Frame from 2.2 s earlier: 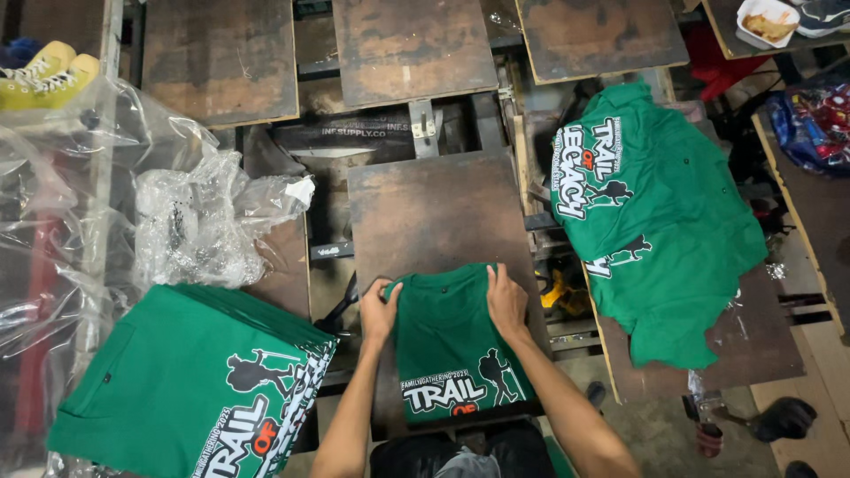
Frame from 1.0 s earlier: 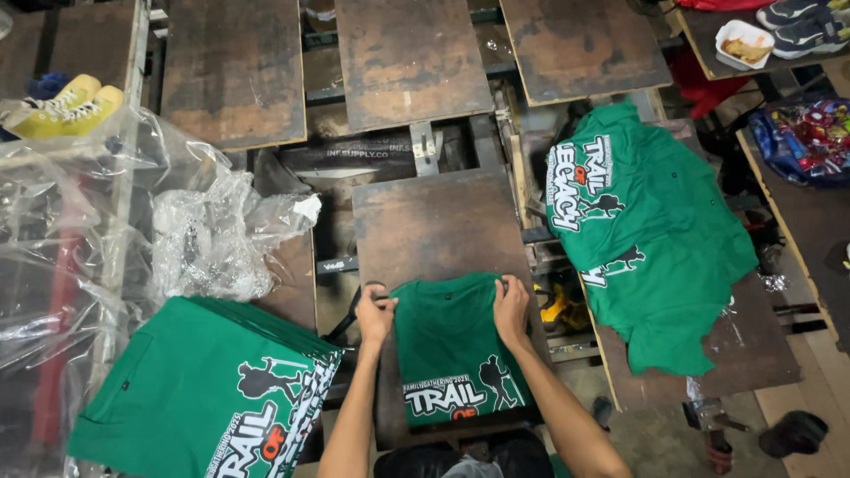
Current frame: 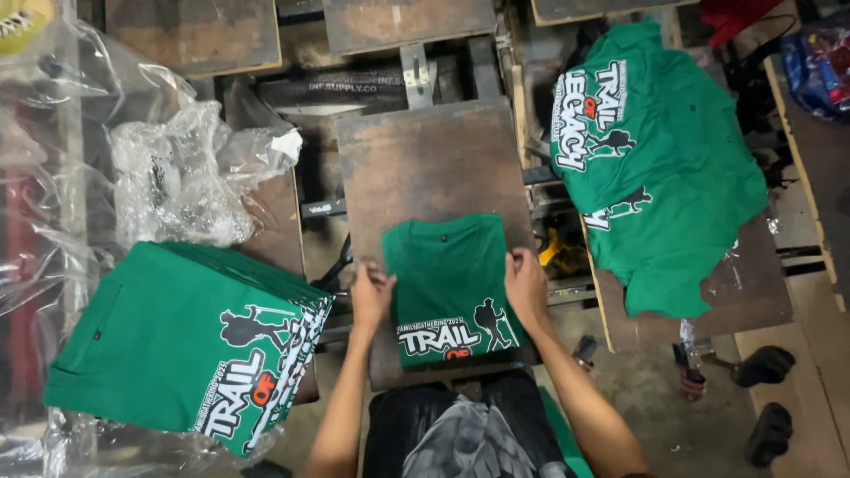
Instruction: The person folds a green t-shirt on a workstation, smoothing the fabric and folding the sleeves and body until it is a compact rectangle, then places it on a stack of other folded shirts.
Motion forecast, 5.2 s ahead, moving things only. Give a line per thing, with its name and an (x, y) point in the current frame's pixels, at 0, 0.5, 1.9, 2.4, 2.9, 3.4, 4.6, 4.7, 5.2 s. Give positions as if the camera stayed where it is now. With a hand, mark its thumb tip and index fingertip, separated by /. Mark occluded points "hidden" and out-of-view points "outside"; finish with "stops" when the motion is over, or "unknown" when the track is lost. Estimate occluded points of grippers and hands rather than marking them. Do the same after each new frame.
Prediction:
left hand: (395, 278)/(377, 267) (412, 356)/(393, 334) (398, 272)/(388, 272) (394, 270)/(393, 272) (412, 268)/(400, 270) (418, 271)/(410, 270) (408, 287)/(390, 279) (406, 295)/(386, 285) (436, 297)/(419, 259)
right hand: (507, 256)/(514, 254) (514, 337)/(524, 323) (498, 262)/(508, 259) (505, 259)/(510, 258) (506, 255)/(509, 256) (506, 256)/(509, 256) (506, 277)/(514, 273) (507, 281)/(514, 277) (435, 280)/(438, 267)

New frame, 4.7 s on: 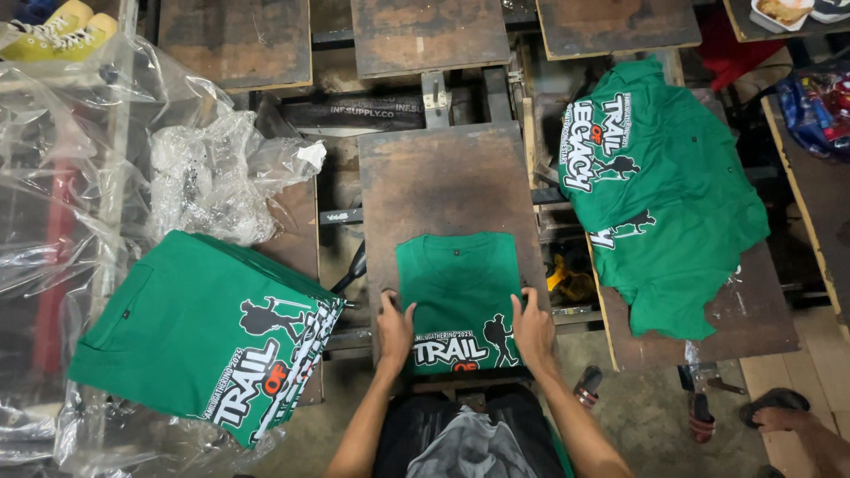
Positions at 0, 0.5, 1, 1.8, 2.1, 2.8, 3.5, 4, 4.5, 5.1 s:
left hand: (415, 305)/(396, 294) (444, 309)/(430, 271) (445, 310)/(429, 271) (454, 314)/(458, 286) (452, 307)/(457, 282) (457, 308)/(434, 276) (414, 286)/(405, 281) (414, 280)/(403, 281) (429, 283)/(420, 280) (425, 279)/(421, 279)
right hand: (514, 296)/(521, 294) (444, 292)/(448, 279) (474, 265)/(473, 271) (539, 271)/(542, 246) (471, 279)/(468, 268) (470, 310)/(487, 280) (510, 275)/(518, 274) (514, 274)/(520, 274) (497, 274)/(507, 273) (508, 270)/(521, 261)

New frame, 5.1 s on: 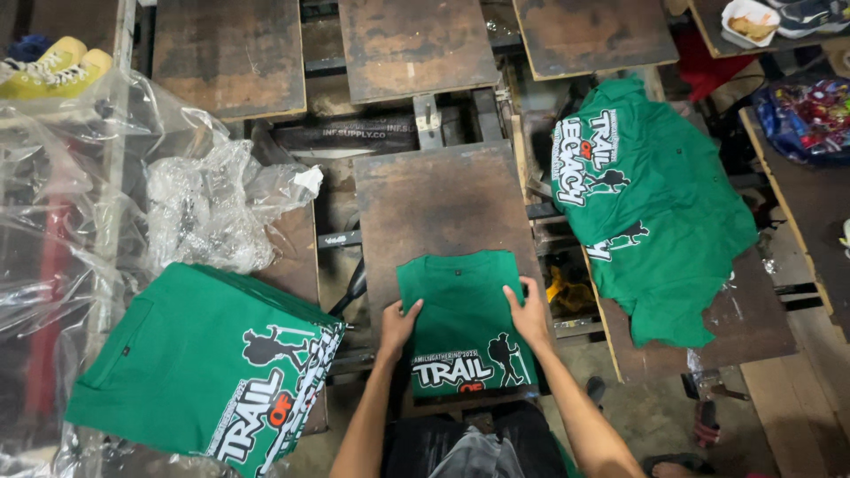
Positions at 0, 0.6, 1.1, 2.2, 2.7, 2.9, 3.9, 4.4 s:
left hand: (423, 299)/(419, 299) (417, 334)/(394, 320) (423, 356)/(402, 339) (418, 383)/(393, 359) (412, 366)/(397, 353) (416, 296)/(397, 280) (425, 312)/(392, 305) (418, 321)/(415, 305)
right hand: (505, 286)/(517, 277) (517, 328)/(526, 316) (522, 346)/(530, 336) (523, 348)/(530, 338) (526, 338)/(534, 326) (508, 288)/(512, 271) (492, 309)/(520, 294) (494, 299)/(505, 291)

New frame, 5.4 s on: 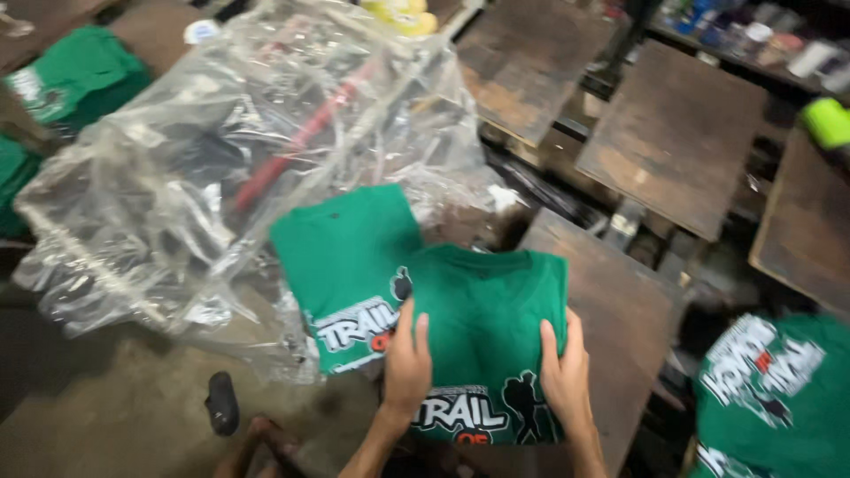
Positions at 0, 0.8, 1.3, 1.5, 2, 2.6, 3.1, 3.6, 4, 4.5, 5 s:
green printed t-shirt: (486, 345) (369, 279) (374, 280) (374, 278) (366, 277) (372, 262) stops
green printed t-shirt: (790, 392) (790, 392) (790, 392) (790, 392) (790, 392) (790, 392) (790, 392) (790, 392) (836, 474) (813, 476) outside
left hand: (422, 320)/(412, 299) (289, 272)/(278, 263) (283, 238)/(283, 245) (281, 227)/(269, 223) (290, 229)/(263, 209) (339, 237)/(322, 210) (357, 269)/(353, 243) (505, 422)/(519, 395) (673, 477)/(698, 467) outside (824, 421)/(826, 428)
right hand: (548, 326)/(555, 309) (394, 223)/(400, 212) (384, 192)/(399, 208) (382, 183)/(392, 190) (355, 196)/(355, 175) (349, 226)/(353, 198) (390, 293)/(390, 281) (552, 437)/(549, 426) outside outside outside

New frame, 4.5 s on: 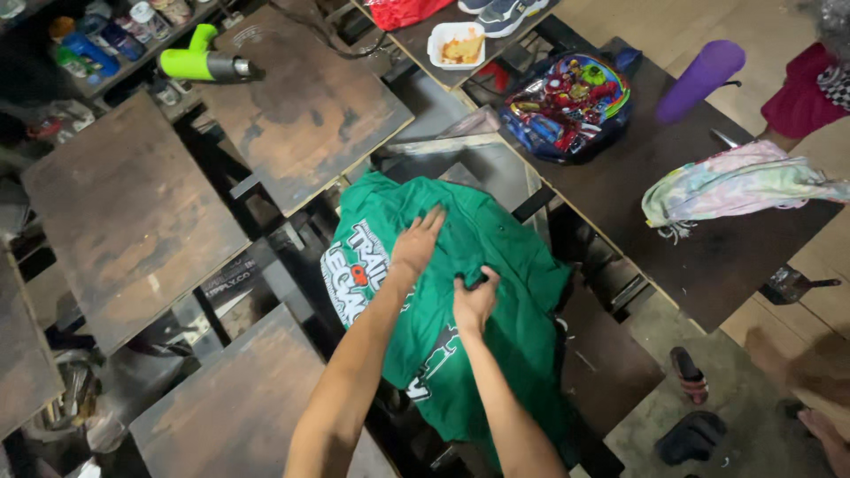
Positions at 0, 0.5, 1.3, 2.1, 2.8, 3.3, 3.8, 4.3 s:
green printed t-shirt: (452, 285) (443, 298) (449, 408) outside outside outside outside outside
left hand: (426, 234)/(445, 213) (412, 249)/(422, 247) (411, 295)/(427, 285) (383, 309)/(410, 272) (259, 446)/(259, 445) (195, 476)/(199, 471) outside outside
right hand: (458, 277)/(484, 266) (442, 358)/(446, 338) (432, 438)/(430, 408) (479, 404)/(491, 404) outside outside outside outside

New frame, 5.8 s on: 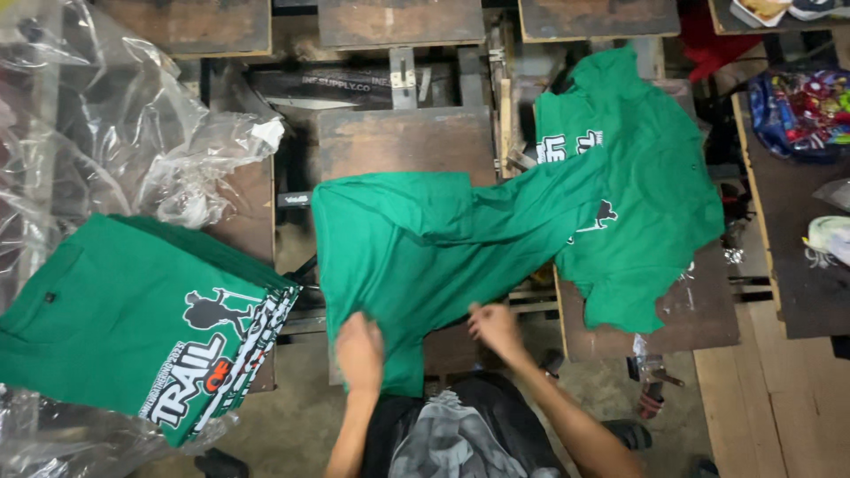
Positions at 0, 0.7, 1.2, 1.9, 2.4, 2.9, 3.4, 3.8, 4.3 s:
green printed t-shirt: (458, 243) (471, 244) (478, 238) (488, 247) (492, 258) (486, 259) (486, 257) (480, 251) (485, 236)
left hand: (372, 326)/(365, 329) (498, 293)/(514, 278) (493, 285)/(500, 271) (493, 300)/(504, 282) (518, 324)/(525, 319) (439, 320)/(438, 317) (360, 318)/(346, 315) (391, 218)/(402, 184) (409, 190)/(404, 178)
right hand: (472, 304)/(469, 323) (553, 254)/(538, 251) (573, 270)/(570, 272) (615, 287)/(626, 274) (626, 306)/(643, 296) (620, 306)/(638, 296) (596, 279)/(597, 271) (434, 239)/(440, 216) (454, 196)/(460, 167)

